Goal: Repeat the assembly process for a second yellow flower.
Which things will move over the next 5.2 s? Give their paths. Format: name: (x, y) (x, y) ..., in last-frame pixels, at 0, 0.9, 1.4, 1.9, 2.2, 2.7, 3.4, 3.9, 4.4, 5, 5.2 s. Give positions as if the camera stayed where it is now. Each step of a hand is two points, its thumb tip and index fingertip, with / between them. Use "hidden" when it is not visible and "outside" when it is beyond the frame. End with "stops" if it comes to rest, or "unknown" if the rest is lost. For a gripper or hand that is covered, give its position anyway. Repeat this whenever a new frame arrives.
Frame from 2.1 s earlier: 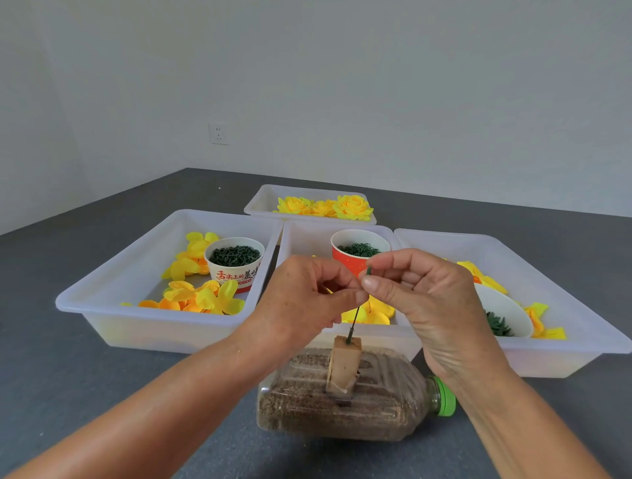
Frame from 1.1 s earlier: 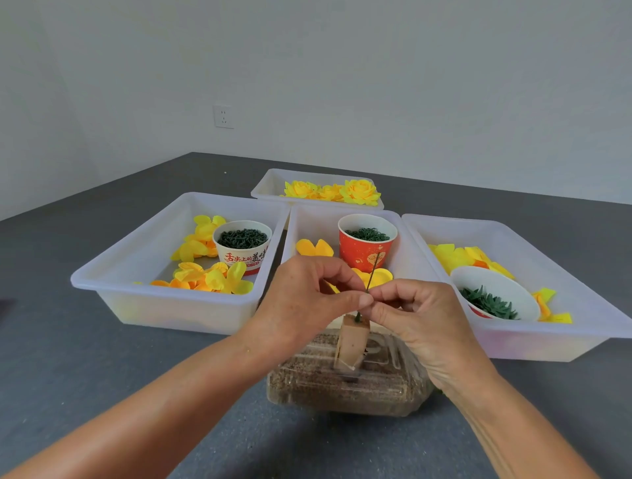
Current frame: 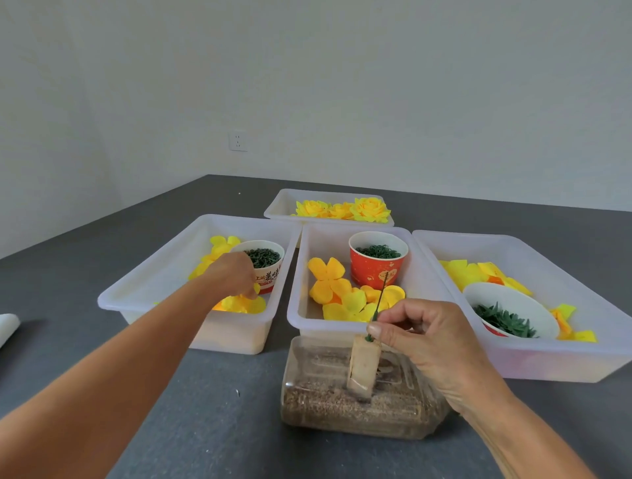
small yellow fabric petal layer: (250, 299) (340, 234) (379, 250) (381, 250) (384, 249) (377, 247) (376, 247) (375, 249) (378, 251) (385, 248) (383, 247)
left hand: (256, 294)/(246, 285) (326, 220)/(332, 220) (374, 261)/(372, 247) (370, 248)/(364, 247) (364, 247)/(368, 242) (342, 246)/(356, 243) (322, 226)/(333, 220) (353, 244)/(358, 247) (365, 246)/(363, 249) (364, 233)/(374, 245) (365, 239)/(370, 238)
right hand: (361, 330)/(364, 319) (400, 270)/(393, 268) (371, 246)/(377, 241) (382, 259)/(376, 247) (391, 256)/(383, 247) (400, 253)/(397, 227) (383, 256)/(391, 228) (396, 259)/(389, 237) (391, 262)/(398, 244) (389, 239)/(382, 240) (388, 239)/(381, 242)

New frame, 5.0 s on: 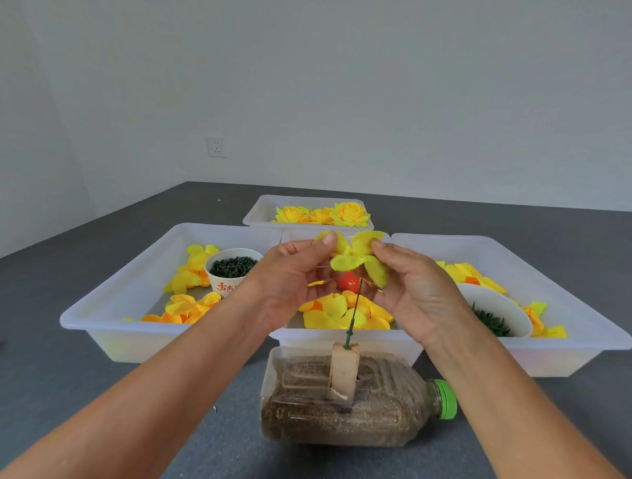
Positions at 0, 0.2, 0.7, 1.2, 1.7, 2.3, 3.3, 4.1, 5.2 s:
small yellow fabric petal layer: (355, 256) (353, 255) (352, 265) (342, 266) (344, 256) (359, 248) (349, 230) (356, 248) (360, 284)
left hand: (338, 240)/(348, 252) (340, 246)/(344, 245) (351, 267)/(342, 257) (328, 265)/(332, 245) (322, 246)/(325, 247) (317, 224)/(325, 245) (327, 236)/(337, 233) (336, 239)/(336, 245) (355, 280)/(353, 276)
right hand: (364, 244)/(357, 245) (363, 245)/(355, 248) (354, 269)/(362, 249) (371, 262)/(363, 251) (377, 242)/(358, 245) (365, 256)/(372, 237) (361, 254)/(347, 233) (372, 238)/(358, 240) (357, 280)/(351, 271)

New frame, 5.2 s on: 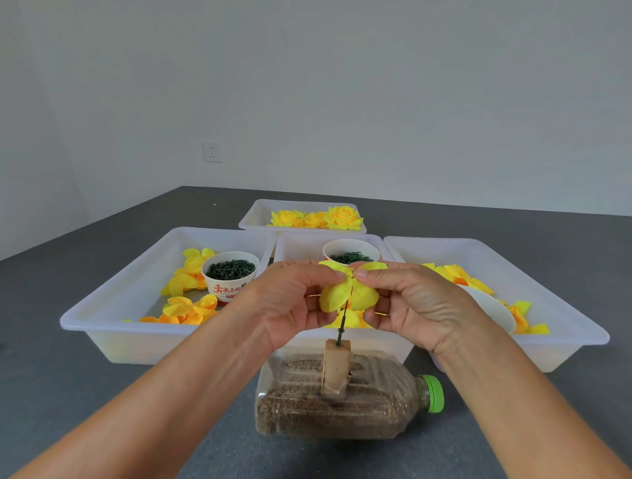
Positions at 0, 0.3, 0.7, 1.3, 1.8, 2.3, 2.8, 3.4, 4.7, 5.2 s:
small yellow fabric petal layer: (351, 283) (348, 289) (345, 306) (344, 322) (341, 333) (343, 343) stops
left hand: (346, 280)/(344, 276) (346, 284)/(348, 281) (342, 299)/(341, 296) (341, 317)/(341, 306) (335, 329)/(333, 319) (342, 322)/(343, 313) (336, 319)/(341, 317) (354, 335)/(346, 335) (334, 272)/(334, 281) (333, 264)/(332, 272)
right hand: (348, 280)/(342, 271) (346, 285)/(345, 279) (342, 299)/(339, 292) (340, 319)/(335, 306) (338, 331)/(338, 318) (345, 327)/(345, 321) (355, 304)/(351, 312) (369, 277)/(367, 284) (358, 255)/(353, 252) (355, 235)/(352, 230)

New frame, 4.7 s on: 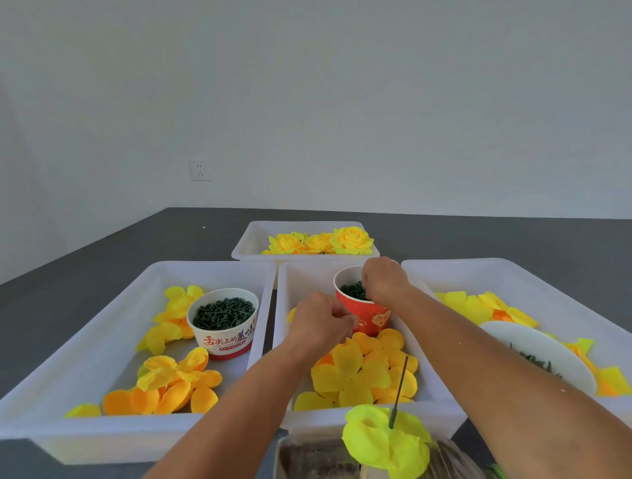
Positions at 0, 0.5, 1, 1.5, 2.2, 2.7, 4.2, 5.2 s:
green plastic cage cap: hidden (373, 267) (441, 311) (430, 350) (407, 365) (407, 369) (392, 425) (392, 438)
left hand: (353, 315)/(355, 327) (352, 306)/(354, 317) (418, 370)/(396, 359) (429, 395)/(427, 390) (426, 393)/(415, 385) (421, 396)/(413, 390) (380, 401)/(392, 410) (388, 418)/(395, 425)
right hand: (374, 286)/(368, 282) (377, 269)/(373, 261) (452, 334)/(435, 306) (440, 384)/(428, 339) (396, 391)/(409, 361) (392, 393)/(408, 365) (402, 463)/(385, 426) (384, 431)/(394, 434)

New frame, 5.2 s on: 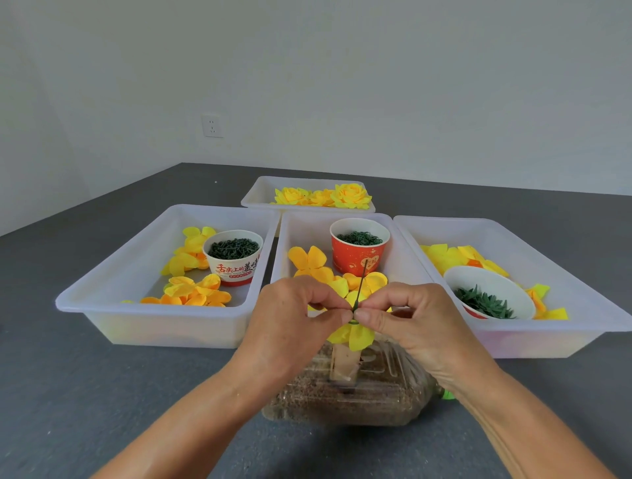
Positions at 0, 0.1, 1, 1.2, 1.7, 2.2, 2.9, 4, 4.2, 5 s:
large yellow fabric petal layer: hidden hidden (343, 295) (343, 295) (343, 295) (343, 295) (342, 269) (367, 255) (373, 236) (367, 249)
left hand: (352, 308)/(355, 309) (354, 310)/(355, 312) (340, 330)/(329, 311) (336, 334)/(331, 314) (352, 318)/(353, 316) (359, 318)/(355, 309) (314, 273)/(319, 266) (342, 255)/(350, 242) (350, 232)/(354, 225) (345, 249)/(349, 239)
right hand: (348, 316)/(354, 315) (348, 316)/(353, 319) (356, 343)/(367, 303) (354, 346)/(360, 312) (349, 319)/(356, 323) (372, 283)/(375, 278) (352, 279)/(358, 270) (380, 248)/(384, 238) (381, 232)/(388, 219) (374, 258)/(367, 248)

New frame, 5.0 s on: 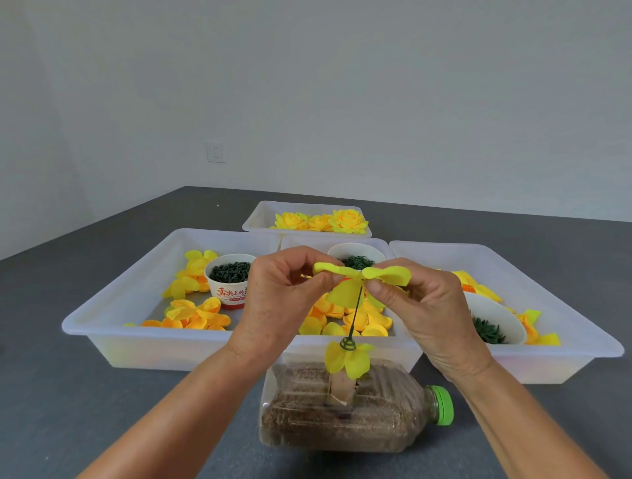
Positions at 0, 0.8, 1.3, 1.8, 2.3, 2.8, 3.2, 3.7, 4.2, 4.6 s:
large yellow fabric petal layer: (361, 277) (358, 294) (355, 321) (351, 337) (349, 349) (346, 355) (345, 355) (353, 362) stops
large yellow fabric petal layer: (322, 327) (322, 327) (322, 327) (322, 327) (322, 327) (322, 327) (322, 327) (322, 327) (318, 328) (343, 277)
left hand: (341, 276)/(345, 267) (331, 292)/(342, 281) (330, 313)/(340, 299) (323, 321)/(332, 312) (336, 320)/(340, 325) (331, 329)/(339, 335) (319, 339)/(344, 326) (357, 337)/(350, 338) stops
right hand: (368, 286)/(362, 276) (360, 296)/(362, 283) (362, 322)/(358, 313) (366, 325)/(360, 320) (363, 328)/(358, 330) (368, 343)/(354, 339) (351, 360)/(350, 346) (361, 292)/(360, 301) (329, 320)/(337, 324) (349, 286)/(355, 280)

